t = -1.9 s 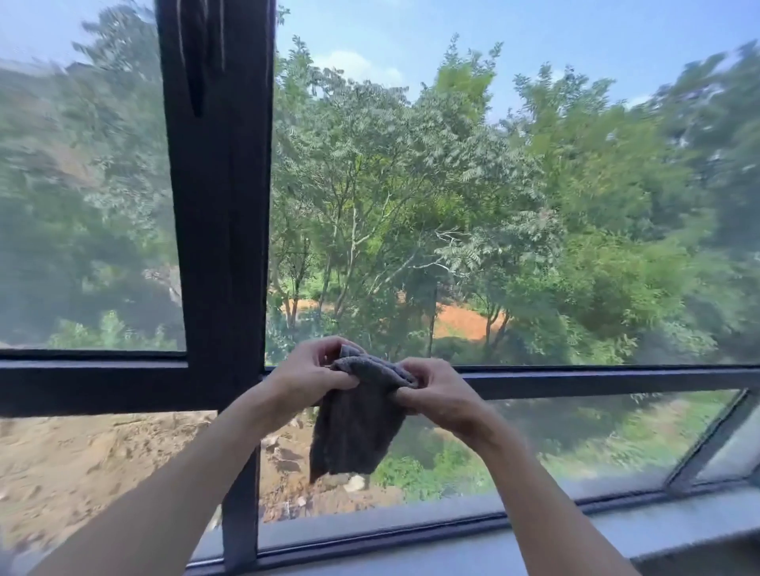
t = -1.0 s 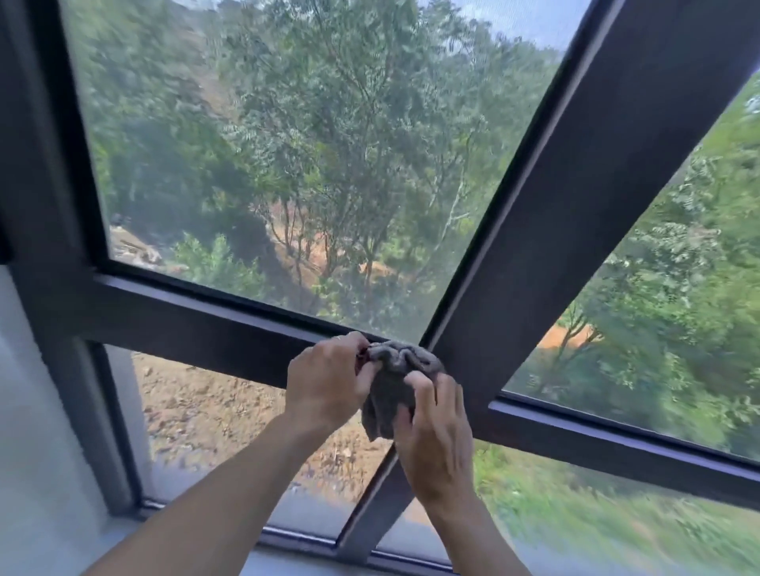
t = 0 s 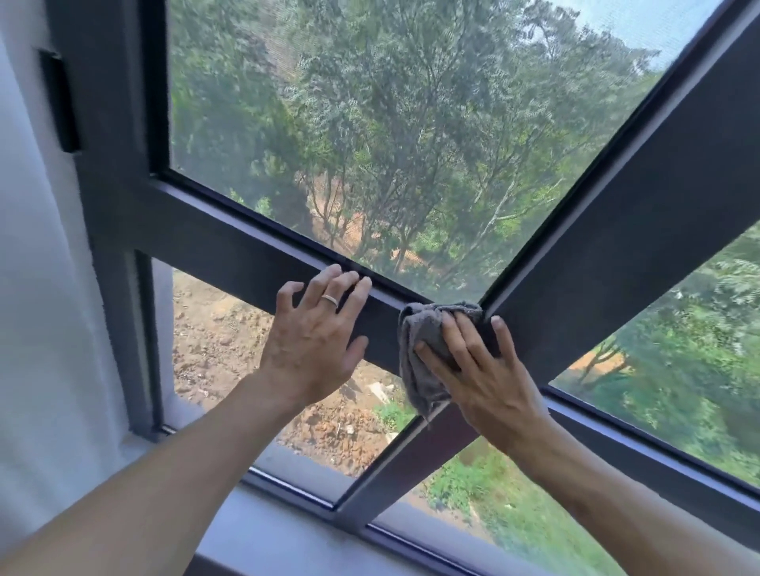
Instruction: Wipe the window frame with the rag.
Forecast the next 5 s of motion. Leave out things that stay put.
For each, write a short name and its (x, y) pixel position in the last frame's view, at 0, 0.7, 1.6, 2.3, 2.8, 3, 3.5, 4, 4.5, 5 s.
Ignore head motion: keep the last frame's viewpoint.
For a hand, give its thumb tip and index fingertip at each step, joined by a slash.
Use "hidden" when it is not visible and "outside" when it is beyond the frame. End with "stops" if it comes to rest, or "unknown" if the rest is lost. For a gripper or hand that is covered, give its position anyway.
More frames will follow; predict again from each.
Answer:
gray rag: (427, 347) (401, 328) (324, 292) (279, 269) (242, 251) (172, 208) (149, 197) (145, 219) (80, 195) (139, 185)
left hand: (362, 339)/(358, 284) (317, 339)/(317, 262) (238, 309)/(247, 219) (187, 275)/(190, 185) (167, 269)/(154, 162) (154, 264)/(130, 153) (102, 244)/(111, 157) (46, 278)/(73, 197) (6, 298)/(36, 216) (94, 195)/(101, 157)
right hand: (464, 370)/(430, 327) (433, 352)/(400, 314) (347, 314)/(330, 274) (307, 293)/(285, 256) (264, 272)/(251, 238) (209, 222)/(203, 178) (177, 209)/(179, 188) (185, 240)/(135, 196) (102, 218)/(60, 168) (160, 232)/(162, 185)

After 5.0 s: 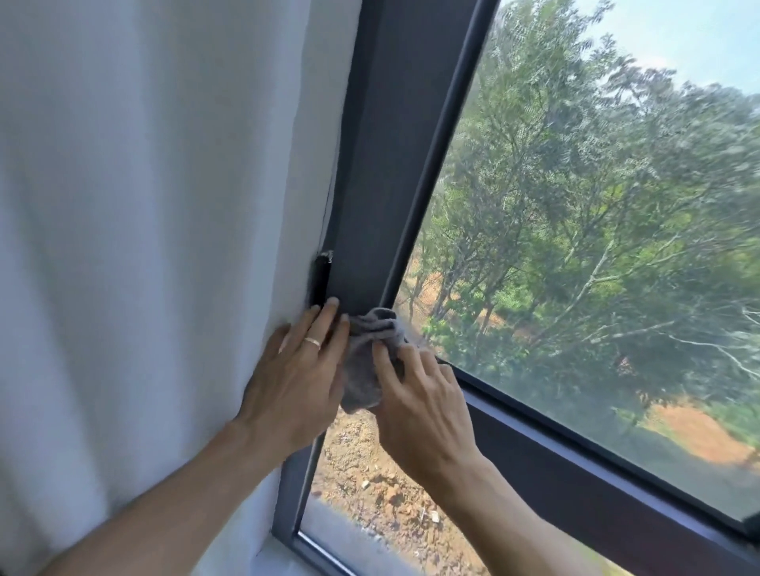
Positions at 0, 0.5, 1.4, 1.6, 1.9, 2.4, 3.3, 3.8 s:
gray rag: (368, 354) (378, 313) (367, 307) (365, 293) (366, 289) (385, 207) (437, 25) outside
left hand: (336, 367)/(335, 326) (393, 323)/(344, 288) (394, 326)/(340, 266) (391, 308)/(355, 251) (393, 297)/(356, 246) (412, 223)/(378, 165) (475, 29)/outside outside
right hand: (385, 400)/(385, 352) (420, 361)/(407, 329) (458, 356)/(453, 275) (456, 354)/(453, 275) (453, 350)/(450, 274) (464, 336)/(467, 251) (514, 163)/(551, 50) (549, 25)/outside

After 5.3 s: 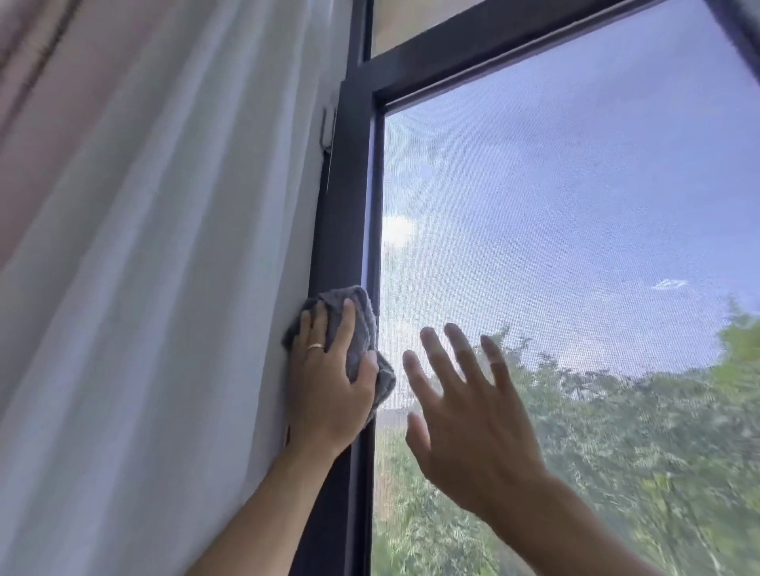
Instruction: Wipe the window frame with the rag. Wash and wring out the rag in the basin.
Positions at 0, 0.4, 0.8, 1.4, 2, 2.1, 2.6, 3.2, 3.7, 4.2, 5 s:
gray rag: (347, 342) (347, 313) (353, 260) (353, 221) (358, 189) (360, 165) (357, 154) (368, 105) (365, 98) (386, 172) hidden
left hand: (368, 347)/(347, 296) (367, 314)/(341, 268) (369, 259)/(348, 215) (370, 218)/(351, 176) (370, 181)/(353, 142) (372, 160)/(355, 123) (373, 148)/(356, 113) (374, 100)/(360, 74) (380, 109)/(366, 92) (396, 165)/(393, 144) unknown
right hand: (414, 422)/(424, 365) (398, 294)/(393, 241) (394, 247)/(388, 208) (392, 214)/(392, 178) (396, 162)/(400, 126) (395, 153)/(399, 120) (397, 149)/(398, 112) (398, 149)/(401, 113) (398, 150)/(401, 113) (460, 172)/(464, 135) unknown

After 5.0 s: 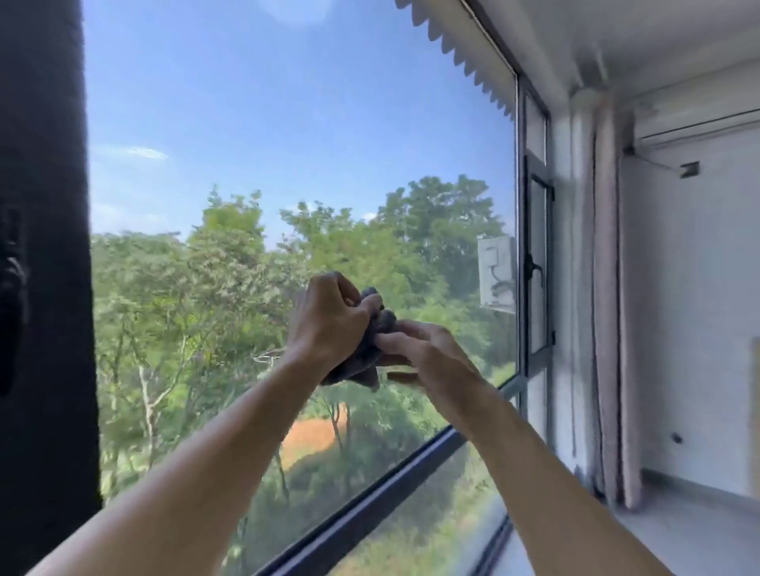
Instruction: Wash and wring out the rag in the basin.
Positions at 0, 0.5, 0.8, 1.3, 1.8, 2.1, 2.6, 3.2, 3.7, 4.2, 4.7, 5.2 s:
gray rag: (367, 342) (664, 523) outside outside outside outside outside outside outside outside outside outside
left hand: (382, 293)/(362, 301) (646, 516)/(654, 498) outside/(747, 526) outside outside outside outside outside outside outside outside outside
right hand: (373, 338)/(364, 341) (662, 492)/(678, 507) outside outside outside outside outside outside outside outside outside outside

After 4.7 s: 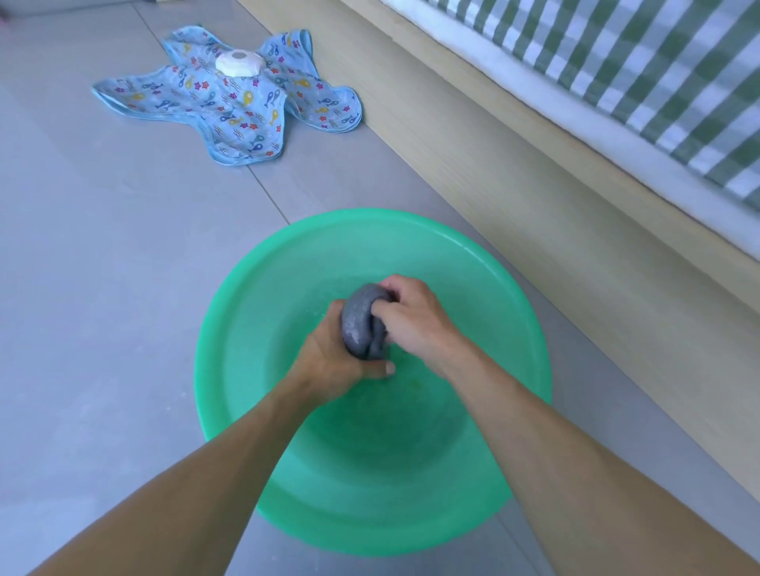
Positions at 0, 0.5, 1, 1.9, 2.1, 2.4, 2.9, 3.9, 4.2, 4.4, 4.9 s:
gray rag: (365, 321) (377, 345) (352, 307) (369, 310) (383, 306) (378, 333) (374, 314) (374, 324) (373, 301) (366, 322) (373, 294)
left hand: (395, 372)/(367, 320) (356, 356)/(358, 351) (373, 354)/(361, 342) (341, 322)/(340, 309) (363, 367)/(374, 355) (370, 325)/(364, 319) (371, 354)/(366, 347) (361, 323)/(357, 319) (363, 317)/(356, 306) (364, 355)/(354, 322) (383, 307)/(371, 266)
right hand: (376, 308)/(367, 300) (387, 339)/(386, 319) (337, 309)/(338, 341) (382, 325)/(375, 290) (389, 353)/(361, 295) (393, 334)/(385, 321) (403, 340)/(361, 275) (392, 327)/(381, 319) (385, 310)/(378, 291) (367, 342)/(369, 318) (380, 270)/(387, 281)

